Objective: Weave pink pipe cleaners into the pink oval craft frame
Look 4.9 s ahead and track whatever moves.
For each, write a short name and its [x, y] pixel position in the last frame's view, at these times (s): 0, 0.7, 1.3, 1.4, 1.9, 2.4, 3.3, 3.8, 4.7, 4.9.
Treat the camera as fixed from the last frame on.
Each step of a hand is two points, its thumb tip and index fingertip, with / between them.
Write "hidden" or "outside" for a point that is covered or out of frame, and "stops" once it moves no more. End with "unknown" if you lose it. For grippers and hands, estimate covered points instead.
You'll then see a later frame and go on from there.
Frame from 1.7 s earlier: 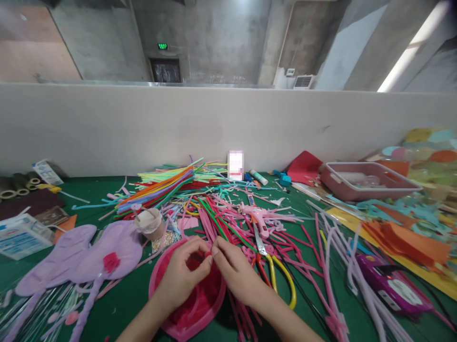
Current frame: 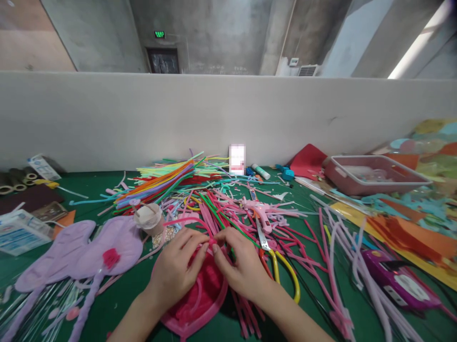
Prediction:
hot pink pipe cleaner with coiled end: [211, 241] [211, 242] [212, 243] [211, 243] [213, 248] [211, 240] [210, 244] [210, 248] [244, 322] [205, 244]
left hand: [204, 246]/[211, 243] [206, 240]/[210, 245] [210, 245]/[210, 243] [209, 248]/[211, 245] [207, 250]/[210, 253] [209, 242]/[208, 244] [213, 247]/[210, 244] [208, 242]/[210, 238] outside/[252, 325] [214, 246]/[211, 239]
right hand: [215, 246]/[212, 247] [215, 247]/[212, 248] [216, 247]/[213, 249] [216, 250]/[213, 251] [218, 255]/[214, 256] [217, 248]/[213, 242] [219, 246]/[206, 243] [218, 244]/[211, 241] [226, 225]/[230, 239] [219, 234]/[217, 242]

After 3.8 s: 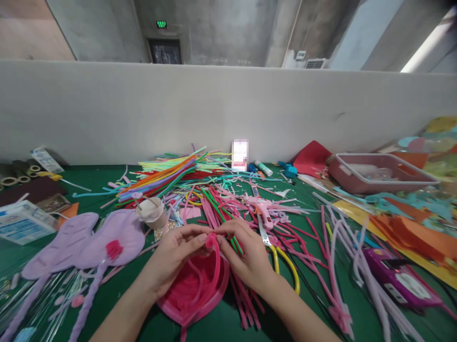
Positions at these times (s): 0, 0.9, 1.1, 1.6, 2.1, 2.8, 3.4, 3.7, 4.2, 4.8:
hot pink pipe cleaner with coiled end: [212, 242] [244, 314] [207, 238] [205, 234] [209, 236] [210, 236] [212, 235] [213, 248] [215, 248] [214, 241]
pale pink pipe cleaner: hidden [239, 271] [246, 275] [220, 261] hidden hidden [221, 255] [221, 250] hidden hidden
left hand: [210, 237]/[211, 233] [253, 337]/[252, 317] [216, 240]/[212, 233] [210, 240]/[210, 222] [209, 241]/[210, 228] [213, 242]/[211, 224] [214, 239]/[213, 238] [217, 249]/[214, 250] [219, 247]/[215, 249] [215, 238]/[213, 246]
right hand: [219, 239]/[213, 236] [228, 220]/[231, 234] [221, 229]/[218, 236] [209, 248]/[211, 252] [206, 252]/[209, 255] [213, 238]/[214, 239] [218, 235]/[217, 233] [216, 247]/[210, 244] [217, 247]/[222, 249] [214, 248]/[210, 240]

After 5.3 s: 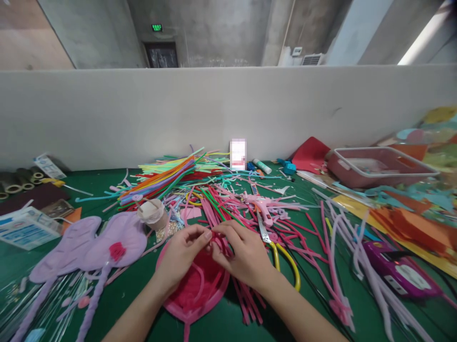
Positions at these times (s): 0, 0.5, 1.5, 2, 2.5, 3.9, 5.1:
right hand: [216, 242]/[211, 233] [217, 241]/[212, 235] [218, 239]/[212, 237] [220, 236]/[212, 232] [218, 237]/[209, 235] [214, 234]/[215, 241] [214, 233]/[218, 240]

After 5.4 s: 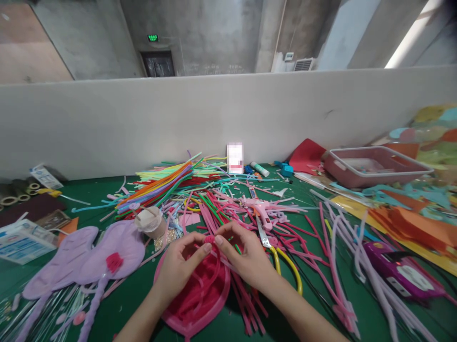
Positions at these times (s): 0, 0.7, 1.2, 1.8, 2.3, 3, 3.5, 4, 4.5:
pale pink pipe cleaner: hidden hidden hidden [228, 265] [227, 265] [232, 269] [238, 274] [237, 272] [235, 269]
left hand: [211, 245]/[213, 247] [213, 244]/[214, 244] [211, 244]/[213, 247] [210, 241]/[210, 243] [214, 243]/[213, 246] [214, 237]/[212, 238] [210, 236]/[213, 251] [215, 244]/[214, 253] [208, 233]/[207, 237]
right hand: [215, 238]/[213, 241] [214, 237]/[214, 245] [215, 235]/[216, 247] [214, 232]/[215, 242] [211, 238]/[213, 240] [218, 228]/[213, 236] [215, 237]/[216, 242] [214, 240]/[220, 249] [223, 224]/[216, 239]

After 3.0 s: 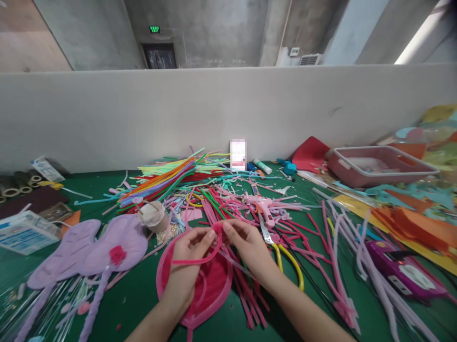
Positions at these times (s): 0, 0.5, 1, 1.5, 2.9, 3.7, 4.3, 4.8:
hot pink pipe cleaner with coiled end: [218, 230] [218, 238] [217, 239] [216, 227] [223, 243] [216, 235] [214, 233] [216, 238]
pale pink pipe cleaner: [236, 264] [242, 269] [241, 267] [238, 264] [254, 272] [229, 255] [234, 259] [239, 262]
left hand: [218, 233]/[215, 233] [213, 231]/[216, 246] [219, 239]/[217, 248] [212, 228]/[211, 232] [224, 243]/[218, 256] [218, 238]/[216, 241] [214, 233]/[212, 236] [207, 239]/[214, 236]
right hand: [222, 224]/[217, 231] [219, 232]/[219, 237] [218, 235]/[224, 244] [228, 220]/[219, 234] [222, 245]/[225, 251] [219, 238]/[218, 243] [219, 234]/[217, 242] [223, 227]/[219, 239]

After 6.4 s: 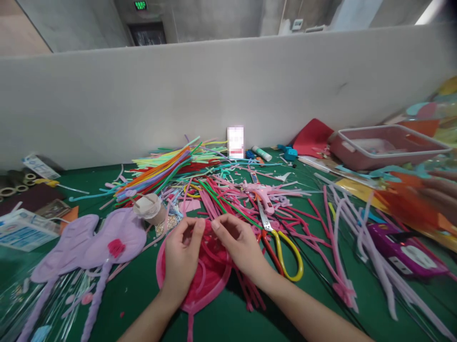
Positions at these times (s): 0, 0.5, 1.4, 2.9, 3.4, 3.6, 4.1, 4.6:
hot pink pipe cleaner with coiled end: [208, 227] [211, 236] [208, 227] [211, 228] [209, 227] [208, 225] [206, 227] [207, 230]
left hand: [203, 221]/[205, 230] [210, 230]/[212, 238] [205, 219]/[207, 234] [211, 227]/[210, 234] [211, 227]/[212, 230] [209, 225]/[210, 228] [205, 225]/[204, 233] [205, 229]/[206, 238]
right hand: [209, 223]/[211, 231] [214, 234]/[215, 240] [212, 224]/[212, 232] [214, 219]/[214, 226] [212, 221]/[213, 229] [213, 219]/[213, 228] [208, 225]/[210, 232] [208, 229]/[211, 236]

